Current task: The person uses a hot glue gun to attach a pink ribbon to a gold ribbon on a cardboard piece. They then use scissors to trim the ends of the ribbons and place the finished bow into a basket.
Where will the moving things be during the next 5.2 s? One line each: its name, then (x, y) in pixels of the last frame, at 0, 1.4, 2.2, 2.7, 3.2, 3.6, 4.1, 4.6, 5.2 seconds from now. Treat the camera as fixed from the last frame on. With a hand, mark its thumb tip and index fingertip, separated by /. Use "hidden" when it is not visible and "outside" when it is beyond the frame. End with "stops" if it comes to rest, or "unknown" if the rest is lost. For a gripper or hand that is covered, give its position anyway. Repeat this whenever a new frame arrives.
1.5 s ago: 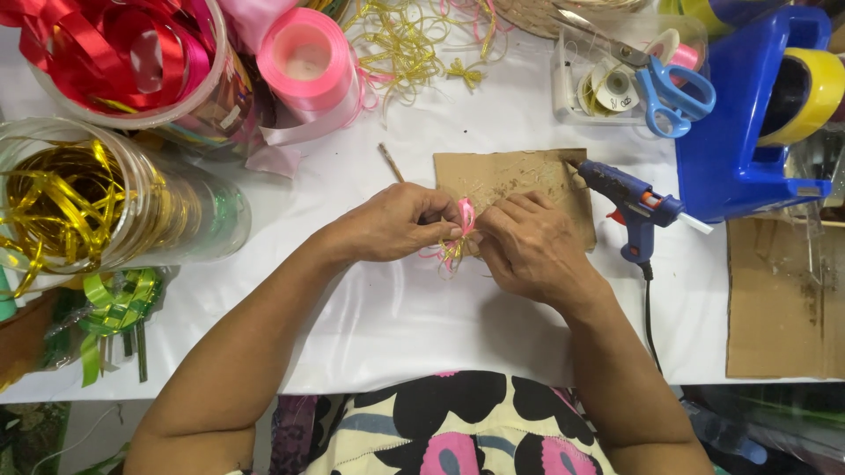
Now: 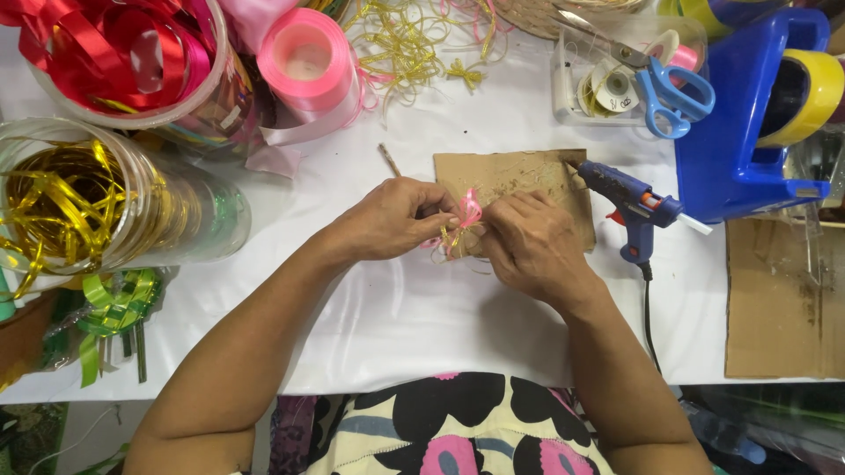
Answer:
pink and gold ribbon bow: (463, 226) (477, 207) (482, 211) (481, 208) (480, 202) (480, 200) (473, 208) stops
left hand: (453, 222)/(455, 226) (462, 201)/(467, 204) (469, 209)/(476, 208) (470, 215)/(473, 199) (466, 204)/(470, 193) (466, 197)/(452, 175) (471, 197)/(457, 189) stops
right hand: (481, 224)/(488, 233) (489, 208)/(489, 210) (492, 213)/(494, 214) (490, 215)/(491, 210) (496, 213)/(490, 211) (488, 213)/(485, 216) (486, 212)/(484, 216) (477, 215)/(473, 214) (485, 212)/(478, 212)

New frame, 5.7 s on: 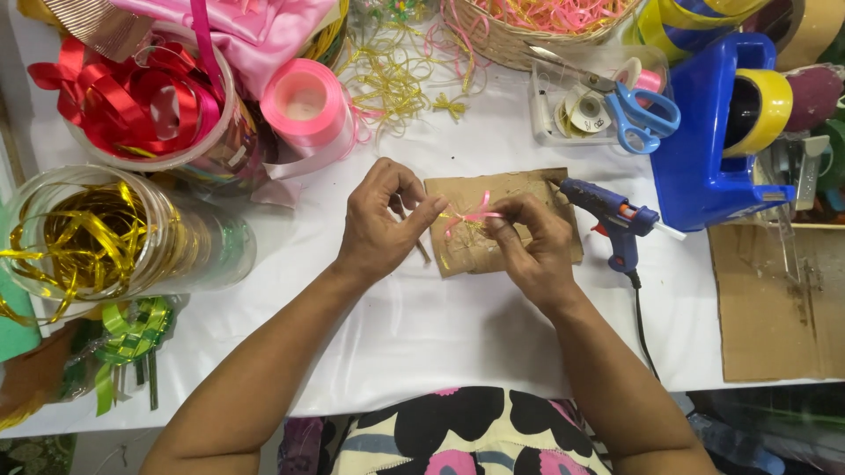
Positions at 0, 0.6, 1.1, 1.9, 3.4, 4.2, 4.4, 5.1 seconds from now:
pink and gold ribbon bow: (475, 218) (477, 202) (472, 207) (471, 203) (470, 230) (466, 221) (471, 217) (523, 187)
left hand: (444, 199)/(422, 202) (466, 219)/(468, 205) (464, 219)/(467, 213) (447, 200)/(464, 209) (460, 211)/(480, 229) (456, 206)/(465, 207) (454, 204)/(464, 205) (445, 202)/(451, 192)
right hand: (494, 215)/(488, 217) (491, 213)/(486, 214) (477, 225)/(474, 223) (502, 211)/(497, 210) (484, 227)/(488, 230) (487, 219)/(483, 220) (495, 214)/(490, 224) (545, 181)/(529, 194)

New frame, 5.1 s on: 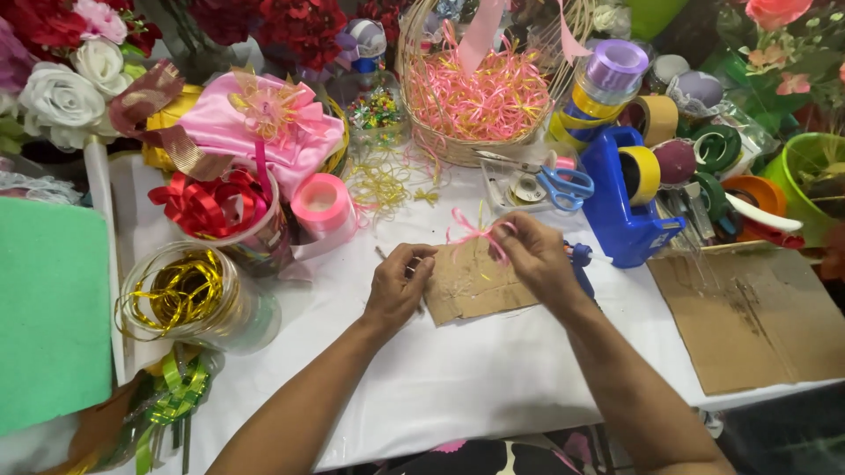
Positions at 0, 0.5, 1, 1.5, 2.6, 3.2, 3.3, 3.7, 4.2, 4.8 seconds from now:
pink and gold ribbon bow: (481, 234) (526, 73) hidden hidden hidden hidden hidden hidden hidden hidden
small tight gold bow: (425, 197) (425, 197) (425, 197) (425, 197) (424, 179) (414, 175) (406, 177) (377, 85) hidden hidden
right hand: (495, 228)/(486, 238) (533, 87)/(526, 77) (526, 90)/(522, 72) (440, 190)/(444, 185) (436, 190)/(422, 171) (418, 177)/(399, 165) (410, 180)/(392, 171) (383, 94)/(371, 76) (383, 104)/(368, 96) (424, 164)/(428, 163)

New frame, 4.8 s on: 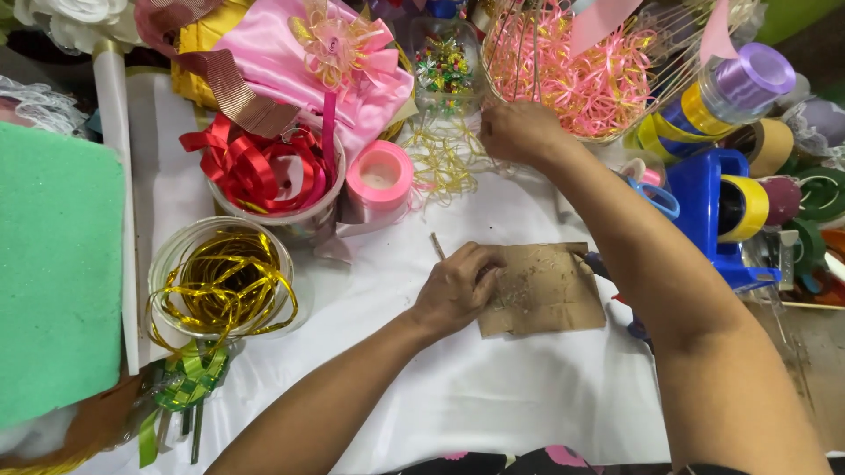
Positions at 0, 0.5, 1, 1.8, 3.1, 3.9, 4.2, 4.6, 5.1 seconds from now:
looped thin gold ribbon bow: hidden hidden (505, 153) hidden (541, 50) (561, 294) (555, 321) (544, 327) (520, 305)
left hand: (495, 270)/(501, 264) (495, 270)/(501, 264) (493, 271)/(501, 264) (495, 271)/(502, 265) (493, 263)/(498, 254) (520, 296)/(520, 243) (553, 309)/(547, 294) (547, 316)/(542, 307) (520, 293)/(518, 297)
right hand: (489, 141)/(491, 141) (505, 158)/(507, 160) (492, 117)/(490, 119) (512, 154)/(525, 153) (559, 44)/(557, 67) (604, 284)/(608, 301) (584, 327)/(589, 342) (570, 328)/(570, 338) (577, 337)/(560, 312)

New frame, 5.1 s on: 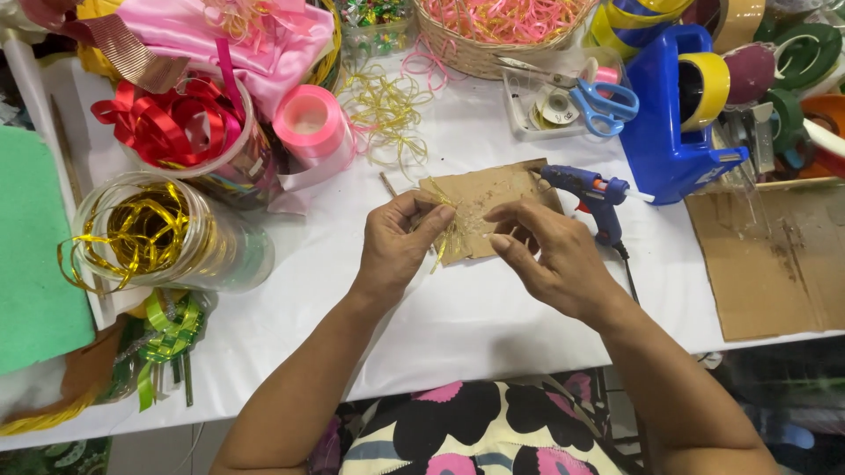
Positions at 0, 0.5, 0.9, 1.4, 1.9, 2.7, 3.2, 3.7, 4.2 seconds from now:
looped thin gold ribbon bow: (453, 220) (468, 226) (482, 243) (477, 238) (472, 239) (479, 230) (472, 229) (480, 233) (482, 260)
left hand: (450, 208)/(451, 213) (463, 217)/(463, 223) (483, 243)/(481, 245) (480, 241)/(475, 241) (483, 240)/(473, 241) (469, 225)/(473, 228) (468, 221)/(468, 221) (476, 231)/(475, 230) (497, 259)/(495, 254)
right hand: (494, 235)/(486, 218) (491, 230)/(486, 238) (521, 222)/(516, 241) (499, 194)/(490, 223) (475, 216)/(479, 219) (518, 221)/(502, 226) (478, 237)/(476, 246) (507, 218)/(496, 221) (485, 240)/(469, 228)

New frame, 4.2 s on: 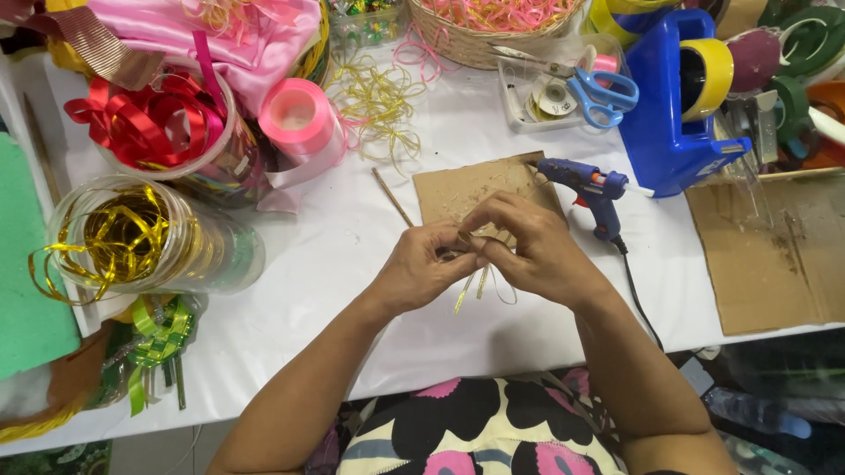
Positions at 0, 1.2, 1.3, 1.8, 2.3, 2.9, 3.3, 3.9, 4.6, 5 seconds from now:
looped thin gold ribbon bow: (477, 259) (473, 241) (474, 241) (480, 242) (465, 227) (457, 217) (460, 225) (466, 228) (457, 222) (459, 225)
left hand: (492, 258)/(490, 252) (474, 243)/(468, 245) (474, 247)/(469, 248) (477, 239)/(465, 204) (465, 226)/(463, 225) (451, 215)/(451, 217) (457, 224)/(455, 232) (462, 227)/(463, 228) (457, 215)/(456, 215) (457, 216)/(456, 214)
right hand: (478, 238)/(463, 227) (499, 218)/(496, 222) (499, 218)/(496, 220) (495, 219)/(494, 224) (493, 206)/(488, 185) (486, 218)/(481, 224) (480, 213)/(474, 209) (484, 221)/(478, 232) (470, 222)/(461, 225) (469, 228)/(464, 233)

